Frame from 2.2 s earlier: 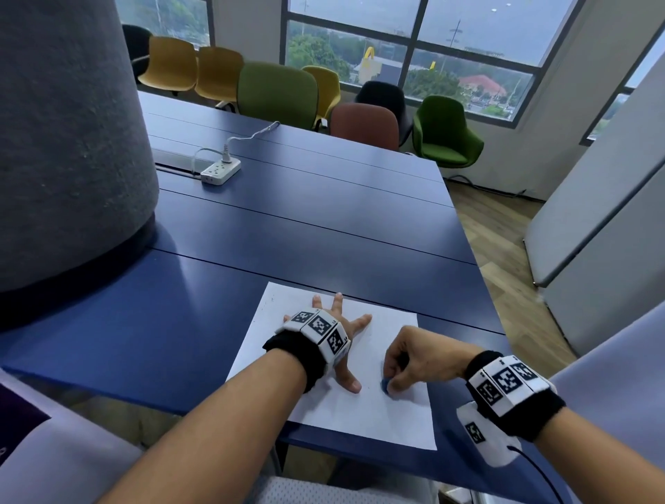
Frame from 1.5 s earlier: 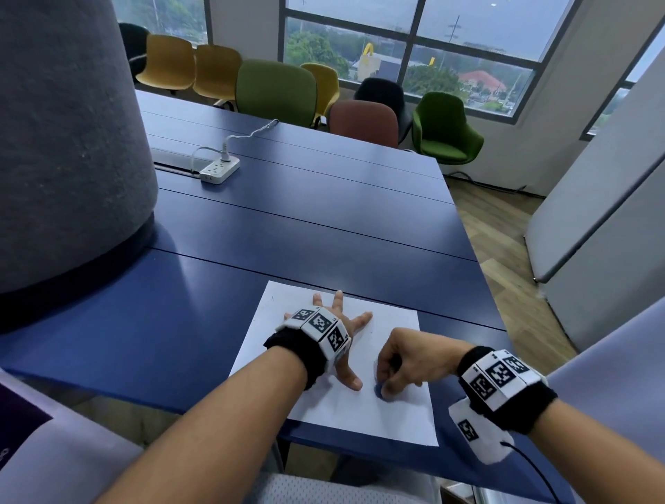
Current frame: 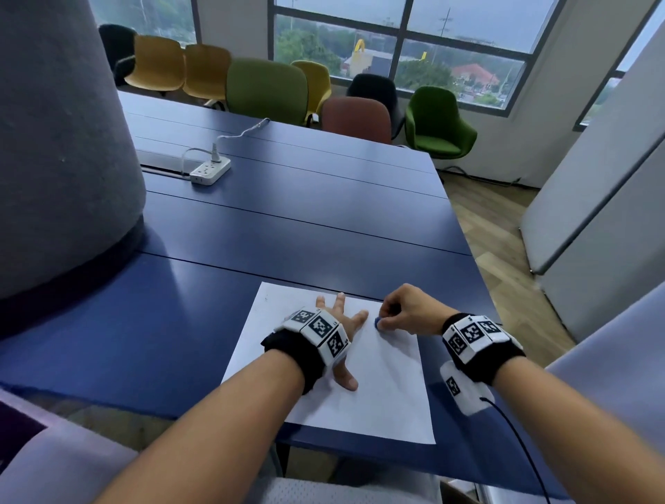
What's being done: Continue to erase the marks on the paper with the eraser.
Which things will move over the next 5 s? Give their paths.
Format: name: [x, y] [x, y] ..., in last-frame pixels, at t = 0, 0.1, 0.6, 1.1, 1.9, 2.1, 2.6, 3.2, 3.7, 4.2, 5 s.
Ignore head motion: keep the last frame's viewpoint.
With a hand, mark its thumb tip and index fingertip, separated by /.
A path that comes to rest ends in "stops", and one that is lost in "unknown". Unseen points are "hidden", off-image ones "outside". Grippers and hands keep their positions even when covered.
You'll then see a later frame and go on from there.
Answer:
small blue eraser: [378, 323] [376, 343] [388, 328] [390, 344] [390, 331] [392, 328] [379, 372] [379, 385] [389, 326] [387, 338] [390, 322]
right hand: [377, 325]/[385, 327] [378, 344]/[384, 345] [389, 331]/[395, 333] [392, 348]/[398, 349] [391, 337]/[396, 334] [392, 332]/[398, 331] [383, 377]/[387, 370] [384, 388]/[386, 383] [393, 329]/[397, 328] [390, 343]/[395, 340] [392, 325]/[396, 324]

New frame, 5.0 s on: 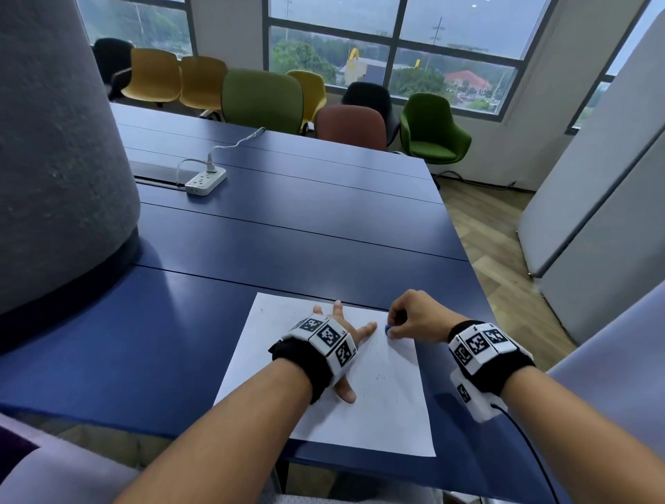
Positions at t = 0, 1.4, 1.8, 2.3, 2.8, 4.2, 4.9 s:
small blue eraser: [388, 330] [389, 342] [391, 373] [394, 357] [385, 360] [384, 352] [392, 344]
left hand: [346, 404]/[373, 319] [348, 404]/[374, 320] [347, 405]/[372, 318] [349, 401]/[377, 328] [361, 420]/[386, 331] [361, 418]/[372, 324] [360, 418]/[371, 324]
right hand: [390, 333]/[393, 332] [390, 349]/[393, 345] [395, 378]/[394, 369] [396, 362]/[399, 359] [388, 365]/[390, 359] [386, 358]/[387, 353] [395, 351]/[396, 346]

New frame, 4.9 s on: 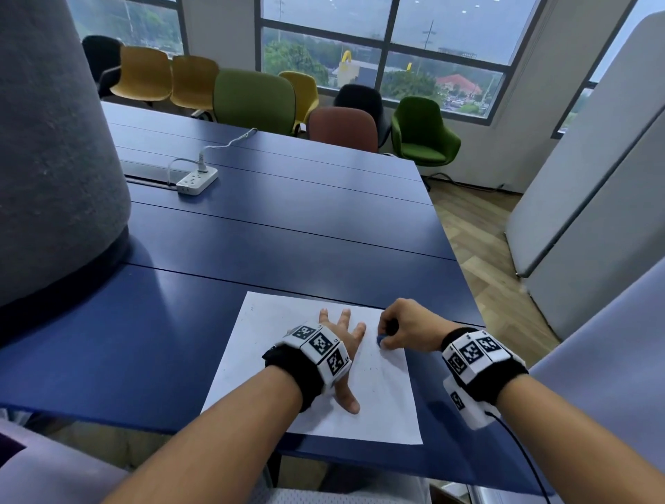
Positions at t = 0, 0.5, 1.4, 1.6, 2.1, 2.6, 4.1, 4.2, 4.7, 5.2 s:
small blue eraser: [380, 340] [383, 363] [393, 402] [383, 359] [380, 376] [374, 346] [383, 358] [382, 368] [392, 308] [412, 299]
left hand: [349, 411]/[361, 321] [350, 412]/[368, 322] [349, 412]/[369, 324] [350, 412]/[370, 323] [350, 413]/[369, 323] [350, 411]/[358, 319] [354, 411]/[354, 316] [354, 412]/[354, 316] [354, 411]/[355, 317] [364, 404]/[353, 316]
right hand: [384, 346]/[385, 342] [385, 368]/[386, 362] [398, 412]/[395, 404] [386, 365]/[388, 360] [383, 382]/[383, 375] [377, 353]/[380, 348] [386, 363]/[390, 358] [386, 374]/[385, 369] [398, 313]/[401, 317] [416, 302]/[421, 305]

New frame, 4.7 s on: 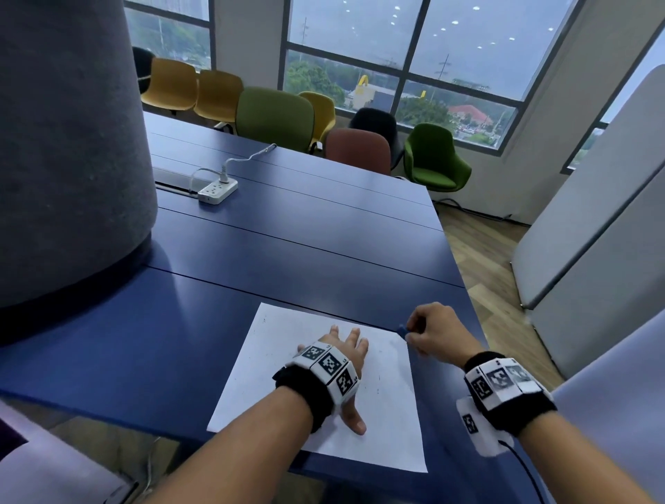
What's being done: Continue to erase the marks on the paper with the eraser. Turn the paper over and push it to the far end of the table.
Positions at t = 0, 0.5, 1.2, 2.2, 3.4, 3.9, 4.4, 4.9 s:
white sheet of paper: [323, 382] [323, 382] [323, 382] [334, 357] [337, 295] [338, 288] [337, 270] [328, 256]
small blue eraser: [402, 331] [422, 323] [406, 331] hidden [442, 299] [433, 320] [427, 333] [423, 298]
left hand: [358, 433]/[364, 337] [370, 427]/[362, 336] [278, 294]/[253, 282] [264, 288]/[266, 292] [260, 233]/[264, 237] [264, 236]/[267, 241] [274, 203]/[280, 206] [281, 198]/[286, 197]
right hand: [408, 336]/[411, 341] [425, 327]/[430, 330] [398, 343]/[399, 337] [412, 323]/[409, 322] [421, 295]/[422, 292] [415, 293]/[419, 293] [424, 338]/[432, 325] [416, 306]/[423, 299]

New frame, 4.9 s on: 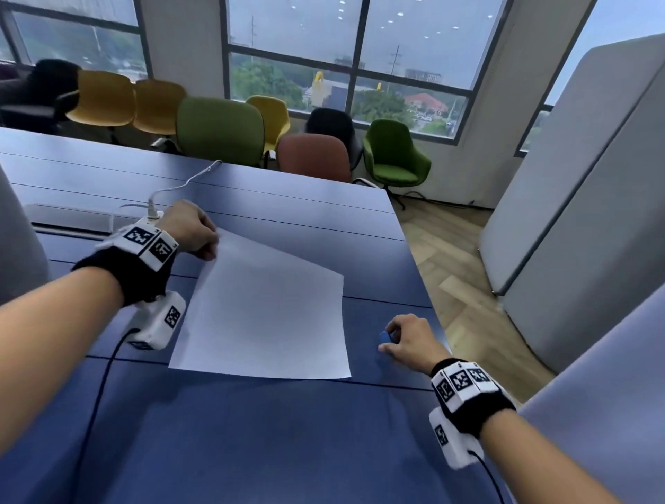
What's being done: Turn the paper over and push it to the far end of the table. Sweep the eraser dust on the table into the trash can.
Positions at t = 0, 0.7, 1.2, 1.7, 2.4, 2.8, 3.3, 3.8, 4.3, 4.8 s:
white sheet of paper: [268, 312] [300, 321] [306, 322] stops
small blue eraser: [387, 338] [375, 320] stops
left hand: [207, 245]/[212, 245] [235, 276]/[241, 279] [177, 380]/[149, 345] [278, 478]/[266, 406] [213, 454]/[175, 395] [270, 472]/[205, 438] [135, 461]/[71, 429] [256, 427]/[223, 384] outside/[347, 428] [236, 498]/[168, 491]
right hand: [380, 347]/[387, 338] [369, 330]/[378, 316] [359, 392]/[366, 360] outside/[335, 470] outside/[378, 465] outside/[373, 474] outside/[372, 480] outside/[367, 486] outside/[371, 491] outside/[380, 478]

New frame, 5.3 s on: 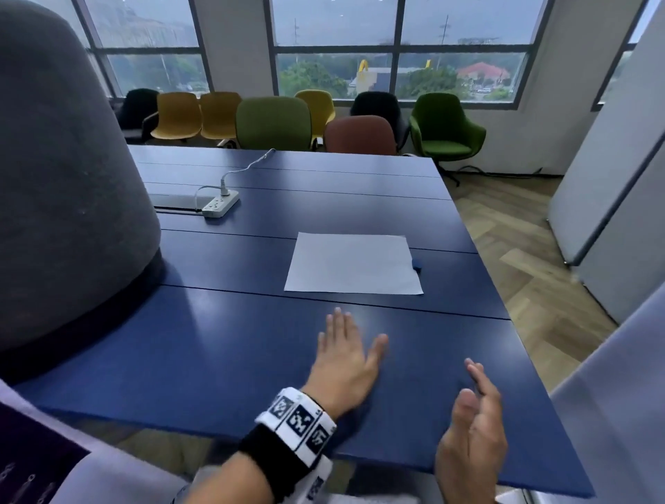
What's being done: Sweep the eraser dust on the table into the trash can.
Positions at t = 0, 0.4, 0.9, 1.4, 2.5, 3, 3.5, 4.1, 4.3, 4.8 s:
left hand: [392, 334]/[343, 314] [435, 372]/[374, 339] [336, 350]/[299, 328] [315, 367]/[283, 336] [511, 386]/[468, 343] [429, 390]/[368, 358] [446, 352]/[394, 328] [554, 409]/[500, 368] [471, 392]/[398, 366] [464, 350]/[414, 321]
right hand: [474, 393]/[466, 360] [478, 401]/[468, 363] [359, 430]/[366, 392] [380, 401]/[407, 390] [552, 441]/[565, 405] [538, 452]/[564, 405] [568, 460]/[577, 407] [601, 476]/[590, 414] [600, 483]/[584, 416] [608, 498]/[582, 421]

